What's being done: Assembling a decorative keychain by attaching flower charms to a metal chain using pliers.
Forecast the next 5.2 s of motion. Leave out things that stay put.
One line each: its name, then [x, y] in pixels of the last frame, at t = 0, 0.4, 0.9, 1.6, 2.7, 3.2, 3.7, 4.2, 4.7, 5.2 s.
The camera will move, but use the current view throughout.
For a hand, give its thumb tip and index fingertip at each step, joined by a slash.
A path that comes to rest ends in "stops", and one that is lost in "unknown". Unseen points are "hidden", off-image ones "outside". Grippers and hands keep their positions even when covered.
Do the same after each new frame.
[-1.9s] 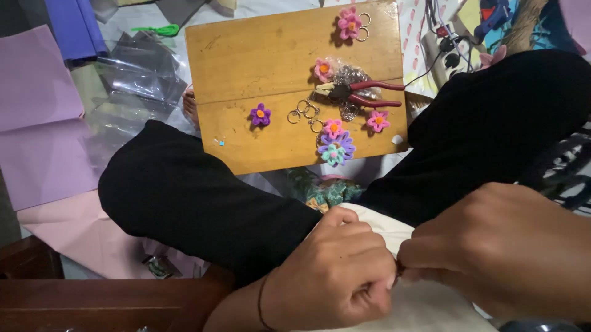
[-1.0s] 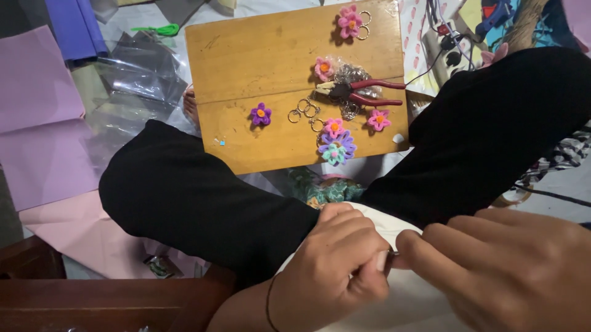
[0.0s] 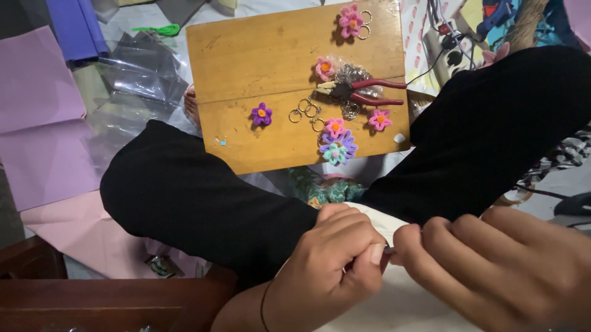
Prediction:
black-handled scissors: [392, 251] [393, 253] [491, 221] [447, 248] [405, 231] [424, 273] [424, 279] [439, 242] [440, 242] [457, 236]
metal keyring with chain: hidden hidden [380, 259] [377, 243] [378, 236] [358, 227] [355, 230] [368, 234] [371, 239] [379, 236]
left hand: [374, 251]/[377, 267] [372, 257]/[374, 271] [375, 262]/[376, 276] [371, 243]/[376, 249] [375, 236]/[376, 229] [356, 230]/[363, 236] [353, 234]/[363, 241] [364, 235]/[369, 233] [365, 237]/[373, 237] [371, 236]/[381, 222]
right hand: [418, 261]/[416, 233] [415, 253]/[415, 230] [437, 260]/[419, 240] [425, 265]/[410, 262] [398, 256]/[396, 236] [400, 217]/[376, 231] [408, 251]/[403, 252] [402, 267]/[395, 242] [404, 261]/[389, 243] [418, 256]/[402, 247]

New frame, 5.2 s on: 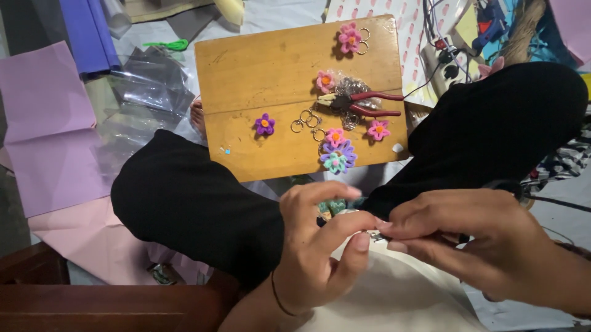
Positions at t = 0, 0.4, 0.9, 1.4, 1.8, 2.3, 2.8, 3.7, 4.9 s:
black-handled scissors: [448, 236] [452, 233] [452, 229] [491, 210] [501, 215] [507, 221] [507, 217] [473, 172] [359, 135]
metal keyring with chain: [374, 236] [380, 242] [379, 236] [376, 236] [372, 237] [372, 236] [373, 228] [345, 217] hidden
left hand: [367, 236]/[377, 223] [369, 244]/[374, 247] [374, 245]/[381, 232] [371, 239]/[377, 228] [368, 239]/[376, 232] [368, 236]/[376, 236] [368, 228]/[375, 231] [340, 217]/[347, 221] [280, 179]/[292, 184]
right hand: [412, 256]/[396, 247] [415, 259]/[403, 250] [408, 252]/[399, 241] [400, 250]/[388, 231] [400, 245]/[390, 230] [397, 240]/[396, 230] [404, 232]/[393, 224] [400, 220]/[393, 199] [325, 140]/[323, 141]

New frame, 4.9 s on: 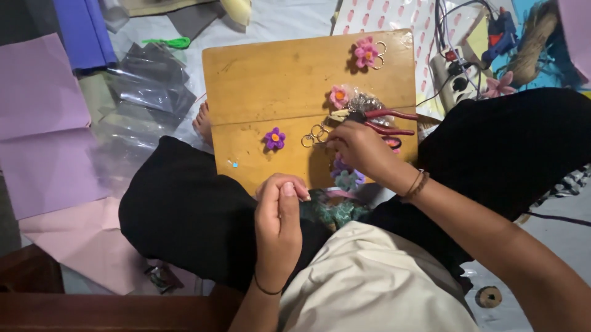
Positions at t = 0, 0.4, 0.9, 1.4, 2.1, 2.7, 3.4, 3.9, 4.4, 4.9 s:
black-handled scissors: [374, 145] [360, 140] stops
light pink flower charm: [339, 96] [336, 95] [332, 94] [367, 180] hidden [467, 293] [436, 260] [442, 252] [465, 269] [500, 311]
metal keyring with chain: hidden hidden hidden hidden [358, 235] [370, 221] hidden hidden hidden [383, 239]
left hand: [293, 191]/[305, 195] [293, 185]/[305, 191] [288, 187]/[300, 195] [314, 193]/[320, 200] [354, 236]/[360, 240] [369, 224]/[378, 213] [340, 210]/[358, 220] [328, 199]/[349, 201] [349, 208]/[367, 217] [380, 234]/[383, 229]
right hand: [334, 145]/[331, 146] [352, 106]/[339, 92] [333, 98]/[339, 94] [374, 163]/[361, 147] [402, 206]/[399, 189] [387, 218]/[396, 203] [369, 216]/[371, 180] [371, 213]/[380, 176] [371, 221]/[381, 170] [437, 235]/[432, 226]

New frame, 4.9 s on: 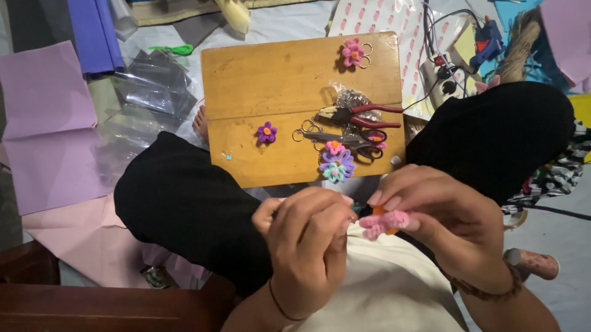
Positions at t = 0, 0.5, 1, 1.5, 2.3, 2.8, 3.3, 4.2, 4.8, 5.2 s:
light pink flower charm: [383, 222] [390, 226] [395, 216] [388, 210] [380, 220] [368, 228] [360, 224] [362, 215] [356, 224] [357, 206]
metal keyring with chain: [352, 221] [362, 228] [356, 220] [363, 219] [343, 230] [342, 230] [343, 237] [335, 234] [329, 232] [334, 229]
left hand: [349, 216]/[352, 213] [359, 227]/[361, 219] [351, 220]/[355, 208] [362, 224]/[351, 216] [359, 223]/[344, 216] [354, 225]/[343, 219] [360, 229]/[352, 223] [363, 218]/[356, 218] [355, 222]/[345, 214] [364, 221]/[352, 212]
right hand: [404, 220]/[399, 211] [405, 213]/[385, 169] [383, 237]/[382, 199] [375, 233]/[396, 197] [370, 243]/[377, 221] [369, 280]/[376, 235] [385, 241]/[367, 232] [379, 229]/[366, 219] [367, 239]/[349, 213] [367, 230]/[360, 213]

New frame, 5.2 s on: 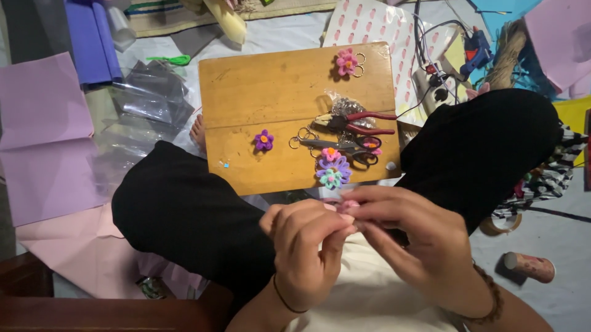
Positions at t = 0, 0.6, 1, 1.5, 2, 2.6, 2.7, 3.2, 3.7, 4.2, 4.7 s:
light pink flower charm: [349, 210] [352, 199] [354, 210] [356, 215] [361, 219] [366, 216] [368, 217] [362, 221] [370, 226] [370, 224] [362, 223]
metal keyring with chain: [328, 233] [335, 229] [340, 226] [346, 229] [347, 231] [347, 231] [347, 230] [344, 235] [349, 237] stops
left hand: [356, 224]/[344, 216] [339, 215]/[343, 203] [338, 232]/[334, 226] [344, 232]/[338, 228] [347, 231]/[339, 227] [346, 232]/[339, 229] [344, 229]/[340, 228] [345, 227]/[338, 227] [349, 236]/[342, 235] stops
right hand: [360, 233]/[353, 216] [360, 218]/[357, 203] [361, 235]/[356, 207] [359, 241]/[367, 228] [360, 247]/[371, 240] [366, 246]/[375, 246] [367, 245]/[379, 244] [362, 253]/[372, 247] [376, 253]/[387, 248] [373, 254]/[390, 256] [392, 267]/[375, 224]

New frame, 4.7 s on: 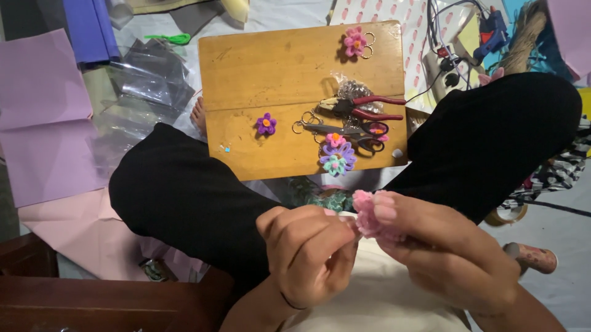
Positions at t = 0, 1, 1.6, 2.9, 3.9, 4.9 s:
light pink flower charm: [370, 214] [351, 214] [341, 211] [349, 221] [347, 223] [353, 228]
left hand: [355, 226]/[351, 229] [347, 227]/[347, 231] [344, 223]/[343, 230] [342, 224]/[343, 210] [351, 246]/[346, 214] [357, 248]/[350, 229]
right hand: [400, 260]/[384, 215] [376, 243]/[368, 231] [385, 238]/[358, 221] [356, 218]/[361, 209] [364, 229]/[362, 200] [370, 247]/[371, 237]

